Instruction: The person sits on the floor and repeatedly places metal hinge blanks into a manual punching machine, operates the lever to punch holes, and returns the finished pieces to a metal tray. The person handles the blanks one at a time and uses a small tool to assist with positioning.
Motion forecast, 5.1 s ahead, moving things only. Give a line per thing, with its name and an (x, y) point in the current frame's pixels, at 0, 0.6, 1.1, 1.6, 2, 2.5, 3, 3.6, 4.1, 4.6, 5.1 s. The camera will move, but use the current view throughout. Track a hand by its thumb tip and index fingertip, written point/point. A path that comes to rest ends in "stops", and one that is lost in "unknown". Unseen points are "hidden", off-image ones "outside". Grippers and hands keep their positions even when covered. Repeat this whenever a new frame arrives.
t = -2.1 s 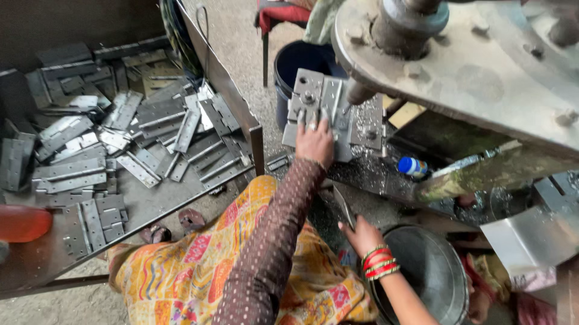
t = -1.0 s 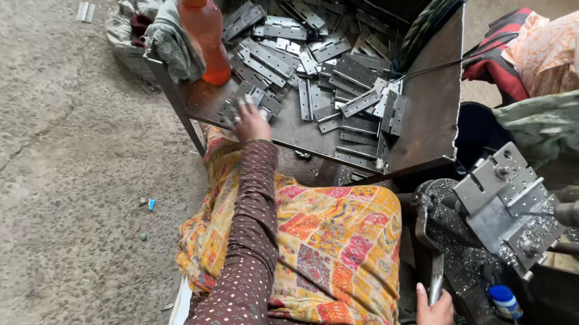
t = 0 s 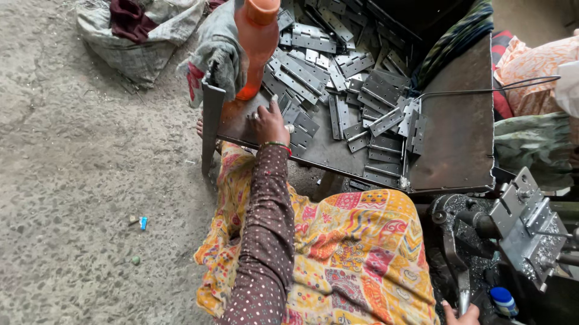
metal machine lever handle: (463, 293) (446, 286) (423, 280) (437, 287) (437, 284) (431, 285) (392, 274) (415, 282) (407, 282) (412, 279) (404, 277)
steel butt hinge: (276, 113) (309, 110) (523, 226) (506, 248) (507, 247) (508, 239) (508, 238) (505, 240) (500, 231) (502, 229) (500, 225)
left hand: (281, 125)/(271, 103) (294, 126)/(296, 109) (488, 217)/(517, 209) (490, 268)/(484, 250) (477, 261)/(479, 249) (479, 258)/(475, 249) (478, 252)/(475, 245) (473, 253)/(470, 247) (473, 243)/(469, 237) (475, 242)/(473, 235) (471, 238)/(468, 233)
right hand: (442, 293)/(465, 300) (423, 292)/(443, 299) (407, 291)/(424, 298) (423, 297)/(438, 304) (423, 297)/(440, 304) (422, 293)/(433, 299) (385, 281)/(397, 285) (405, 293)/(412, 302) (400, 290)/(405, 294) (400, 291)/(409, 295) (394, 289)/(403, 290)

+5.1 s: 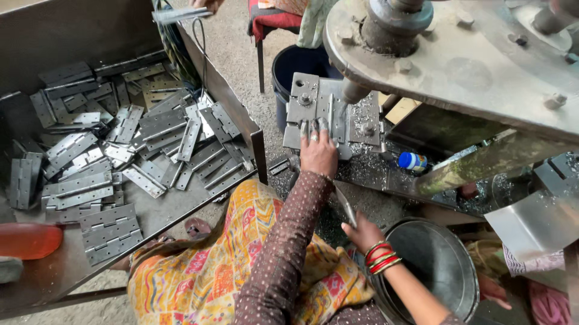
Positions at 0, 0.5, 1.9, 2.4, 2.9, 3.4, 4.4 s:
steel butt hinge: (330, 116) (333, 108) (333, 98) (335, 144) (329, 145) (304, 130) (329, 132)
left hand: (327, 146)/(326, 142) (328, 138)/(326, 135) (329, 128)/(327, 126) (328, 161)/(328, 148) (324, 149)/(315, 141) (318, 135)/(313, 117) (325, 155)/(323, 148)

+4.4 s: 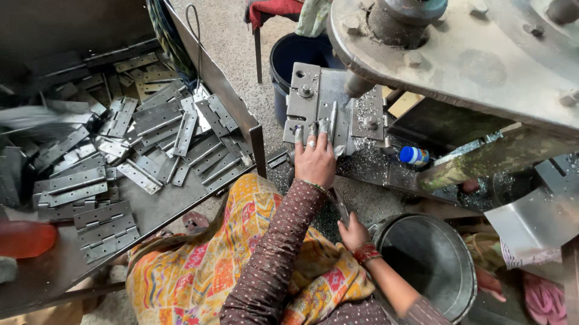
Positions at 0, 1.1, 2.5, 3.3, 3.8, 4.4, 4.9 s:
metal machine lever handle: (341, 207) (340, 207) (353, 199) (387, 180) (357, 188) (342, 193) (348, 192)
steel butt hinge: (333, 125) (330, 111) (323, 86) stops
steel butt hinge: (109, 237) (109, 237) (109, 237) (119, 231) (159, 207) (161, 201) (176, 205)
left hand: (328, 148)/(325, 141) (327, 143)/(325, 135) (292, 153)/(291, 136) (131, 224)/(95, 234) (160, 207)/(145, 203) (168, 200)/(159, 193) (167, 203)/(166, 191)
right hand: (340, 220)/(350, 217) (338, 219)/(349, 213) (349, 215)/(354, 215) (376, 198)/(385, 196) (354, 207)/(365, 207) (338, 211)/(350, 212) (345, 210)/(358, 209)

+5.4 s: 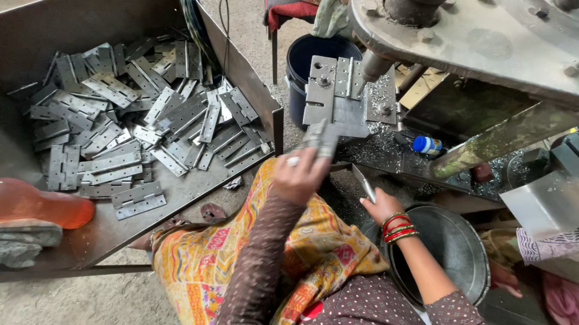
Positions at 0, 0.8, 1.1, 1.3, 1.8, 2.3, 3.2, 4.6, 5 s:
metal machine lever handle: (365, 184) (351, 196) (356, 192) (357, 191) (359, 185) (357, 195) (354, 196) (349, 195) (360, 185)
steel butt hinge: (350, 78) (350, 78) (350, 78) (343, 63) (343, 64) (344, 65) hidden hidden hidden
steel butt hinge: (318, 143) (345, 107) (339, 110) (341, 101) (341, 102) (342, 103) (345, 91) (345, 75) (345, 110)
left hand: (318, 163)/(321, 156) (340, 138)/(338, 133) (336, 135)/(334, 130) (338, 126)/(337, 119) (337, 125)/(335, 121) (338, 123)/(334, 120) (341, 119)/(339, 117) (336, 110)/(335, 111) (344, 143)/(342, 133)
right hand: (362, 200)/(373, 200) (350, 208)/(359, 207) (355, 206)/(366, 208) (354, 202)/(367, 205) (357, 206)/(372, 206) (353, 206)/(363, 206) (354, 207)/(364, 208) (343, 208)/(353, 205) (356, 199)/(370, 198)

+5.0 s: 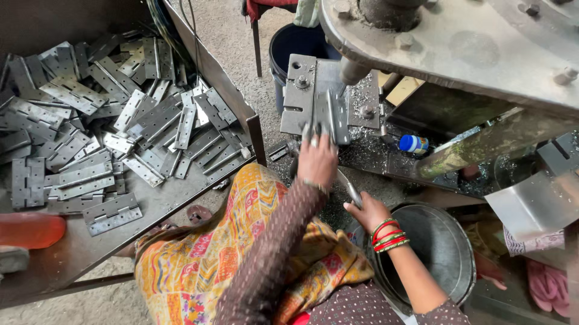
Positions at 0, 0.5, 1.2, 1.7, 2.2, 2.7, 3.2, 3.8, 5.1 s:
metal machine lever handle: (350, 189) (349, 190) (349, 191) (339, 198) (339, 197) (341, 197) (349, 195) (353, 183) (356, 176)
steel butt hinge: (330, 117) (333, 111) (329, 117) (328, 116) (327, 101) (330, 90) (328, 81) (325, 76) (325, 76)
steel butt hinge: (145, 168) (145, 168) (145, 168) (145, 168) (145, 168) (145, 168) (145, 168) (145, 168) (172, 188)
left hand: (331, 149)/(329, 138) (347, 131)/(344, 132) (329, 135)/(324, 125) (324, 139)/(321, 128) (323, 126)/(321, 119) (327, 115)/(324, 109) (323, 113)/(323, 109) (255, 159)/(245, 143) (167, 200)/(157, 199)
right hand: (345, 204)/(360, 202) (345, 206)/(358, 207) (347, 208)/(359, 205) (338, 213)/(347, 211) (334, 210)/(344, 203) (338, 211)/(347, 211) (346, 212)/(356, 212) (348, 204)/(357, 203) (351, 196)/(361, 199)

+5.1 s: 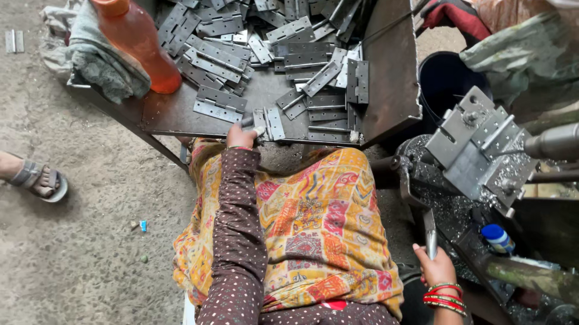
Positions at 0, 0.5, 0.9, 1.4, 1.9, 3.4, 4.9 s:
metal machine lever handle: (431, 234) (418, 238) (417, 240) (420, 242) (411, 243) (391, 245) (389, 242)
steel butt hinge: (268, 124) (399, 104) (412, 118) (412, 119) (444, 176) (473, 164) (490, 147)
left hand: (258, 131)/(249, 123) (366, 123)/(360, 95) (383, 130)/(378, 112) (381, 134)/(376, 119) (423, 180)/(414, 149) (453, 181)/(451, 173) (461, 166)/(460, 161)
right hand: (414, 246)/(417, 255) (404, 249)/(410, 257) (402, 250)/(408, 257) (403, 253)/(410, 261) (397, 254)/(406, 261) (384, 253)/(391, 258) (381, 249)/(386, 253)

